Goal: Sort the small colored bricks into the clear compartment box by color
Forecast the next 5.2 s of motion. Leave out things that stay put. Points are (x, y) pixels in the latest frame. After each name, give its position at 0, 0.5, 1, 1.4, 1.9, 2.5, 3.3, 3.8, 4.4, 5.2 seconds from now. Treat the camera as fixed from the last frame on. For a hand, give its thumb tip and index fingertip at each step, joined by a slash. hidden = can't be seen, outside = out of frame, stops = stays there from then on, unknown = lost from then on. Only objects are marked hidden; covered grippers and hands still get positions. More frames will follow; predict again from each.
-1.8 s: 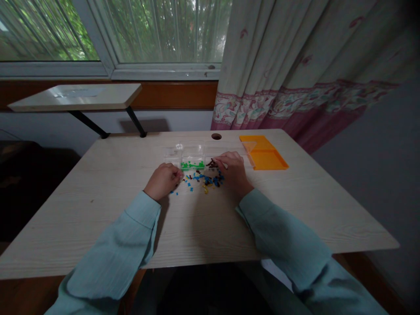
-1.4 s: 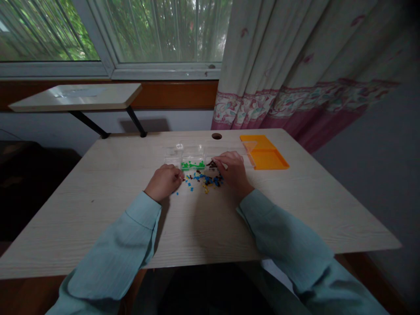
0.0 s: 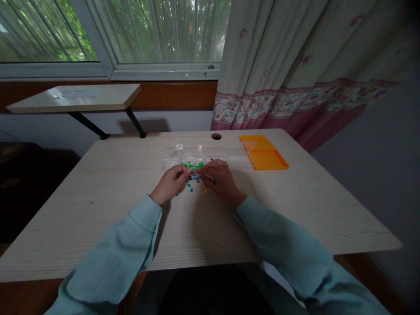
small brown brick: (193, 171) (196, 175) (213, 162) hidden hidden hidden hidden hidden hidden hidden
small brown brick: hidden hidden hidden hidden hidden (197, 178) (194, 170) (195, 172) hidden hidden
left hand: (191, 171)/(190, 177) (194, 173)/(194, 179) (189, 171)/(188, 175) (187, 170)/(187, 174) (195, 180)/(194, 178) (196, 182)/(195, 182) (194, 169)/(194, 173) (195, 170)/(195, 176) (187, 168)/(191, 169) (188, 176)/(188, 176)
right hand: (199, 175)/(196, 172) (197, 177)/(195, 176) (215, 161)/(214, 161) (215, 161)/(214, 162) (216, 160)/(214, 161) (214, 160)/(213, 162) (199, 175)/(196, 171) (198, 175)/(196, 173) (220, 157)/(218, 159) (218, 158)/(216, 160)

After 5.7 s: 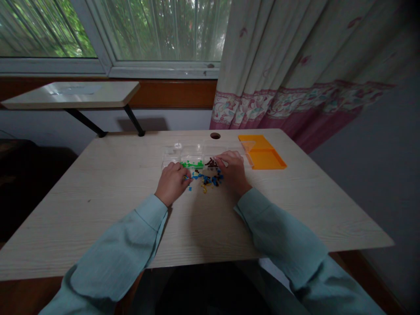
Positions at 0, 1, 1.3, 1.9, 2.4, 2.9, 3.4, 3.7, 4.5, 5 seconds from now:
small brown brick: (190, 177) (192, 171) (193, 170) (196, 172) (210, 160) hidden hidden hidden hidden hidden
left hand: (192, 179)/(189, 177) (191, 170)/(189, 174) (193, 169)/(193, 175) (195, 170)/(196, 175) (189, 167)/(191, 170) (187, 172)/(187, 173) (191, 176)/(189, 175) (190, 176)/(190, 177) (191, 176)/(189, 177) (196, 169)/(194, 171)
right hand: (216, 158)/(214, 159) (210, 161)/(209, 164) (198, 175)/(195, 171) (197, 176)/(196, 172) (211, 161)/(210, 162) (216, 159)/(214, 160) (214, 160)/(213, 160) (214, 159)/(213, 160) (214, 160)/(212, 160) (203, 170)/(199, 166)

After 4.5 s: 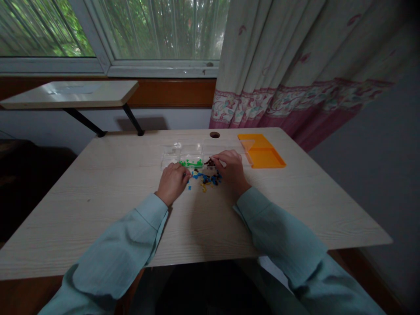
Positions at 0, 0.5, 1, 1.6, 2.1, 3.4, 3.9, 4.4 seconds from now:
small brown brick: (189, 175) (192, 169) (196, 171) (214, 159) hidden hidden hidden hidden
small brown brick: hidden hidden hidden (174, 184) (174, 184) (184, 172) (194, 170) (206, 162)
left hand: (190, 175)/(189, 176) (195, 168)/(193, 170) (197, 171)/(195, 176) (180, 166)/(179, 170) (174, 171)/(172, 176) (189, 171)/(186, 175) (195, 171)/(194, 174) (191, 169)/(193, 173)
right hand: (213, 159)/(212, 159) (202, 169)/(198, 165) (198, 175)/(196, 172) (215, 157)/(215, 158) (214, 158)/(213, 159) (208, 162)/(206, 163) (198, 175)/(194, 169) (208, 163)/(206, 162)

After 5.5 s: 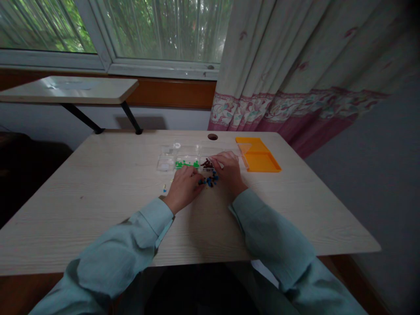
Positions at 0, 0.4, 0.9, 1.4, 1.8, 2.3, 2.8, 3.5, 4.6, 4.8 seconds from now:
small brown brick: hidden (202, 179) (199, 178) (194, 168) (195, 168) (198, 169) (209, 161) hidden hidden hidden
left hand: (203, 185)/(204, 180) (201, 184)/(199, 182) (199, 180)/(198, 179) (195, 168)/(192, 166) (195, 169)/(196, 163) (195, 170)/(199, 163) (187, 172)/(190, 169) (190, 176)/(192, 174) stops
right hand: (211, 159)/(210, 160) (209, 159)/(209, 161) (209, 162)/(208, 163) (200, 171)/(195, 168) (199, 171)/(195, 167) (199, 170)/(197, 169) (210, 161)/(210, 161) stops

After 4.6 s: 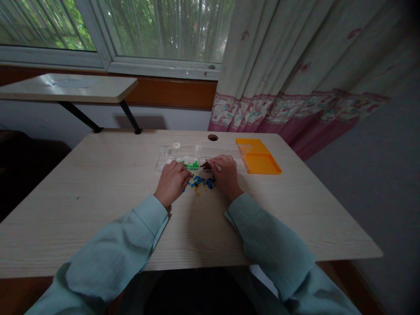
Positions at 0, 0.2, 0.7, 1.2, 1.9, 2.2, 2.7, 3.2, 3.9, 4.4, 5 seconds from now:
small brown brick: (192, 175) (192, 175) (193, 171) (195, 173) (210, 161) hidden hidden hidden hidden hidden hidden
left hand: (192, 177)/(191, 177) (190, 176)/(191, 176) (189, 171)/(191, 170) (191, 173)/(193, 171) (187, 173)/(191, 170) (191, 175)/(192, 173) (190, 176)/(193, 175) (192, 177)/(193, 176) (191, 169)/(191, 171) stops
right hand: (209, 162)/(208, 163) (209, 162)/(208, 163) (196, 174)/(194, 170) (196, 174)/(195, 173) (210, 162)/(209, 163) (210, 161)/(209, 162) (210, 161)/(208, 162) (209, 161)/(208, 163) (205, 164)/(204, 165) (196, 172)/(194, 170) (197, 172)/(194, 170)

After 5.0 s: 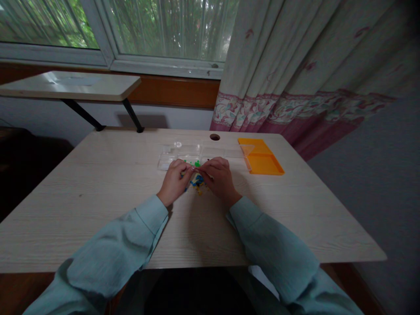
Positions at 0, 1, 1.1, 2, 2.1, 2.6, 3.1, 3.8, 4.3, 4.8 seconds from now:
small brown brick: hidden hidden hidden (198, 179) (196, 176) (192, 168) (193, 171) (208, 161) hidden hidden
left hand: (194, 168)/(194, 172) (198, 180)/(198, 178) (200, 184)/(198, 181) (198, 179)/(196, 180) (196, 175)/(195, 176) (190, 164)/(190, 170) (192, 167)/(192, 174) (189, 165)/(191, 171) (192, 174)/(195, 173) (199, 184)/(196, 179)
right hand: (199, 171)/(196, 170) (214, 160)/(213, 161) (214, 160)/(213, 162) (213, 160)/(212, 162) (211, 161)/(210, 162) (196, 173)/(193, 166) (195, 173)/(194, 171) (210, 162)/(208, 162) stops

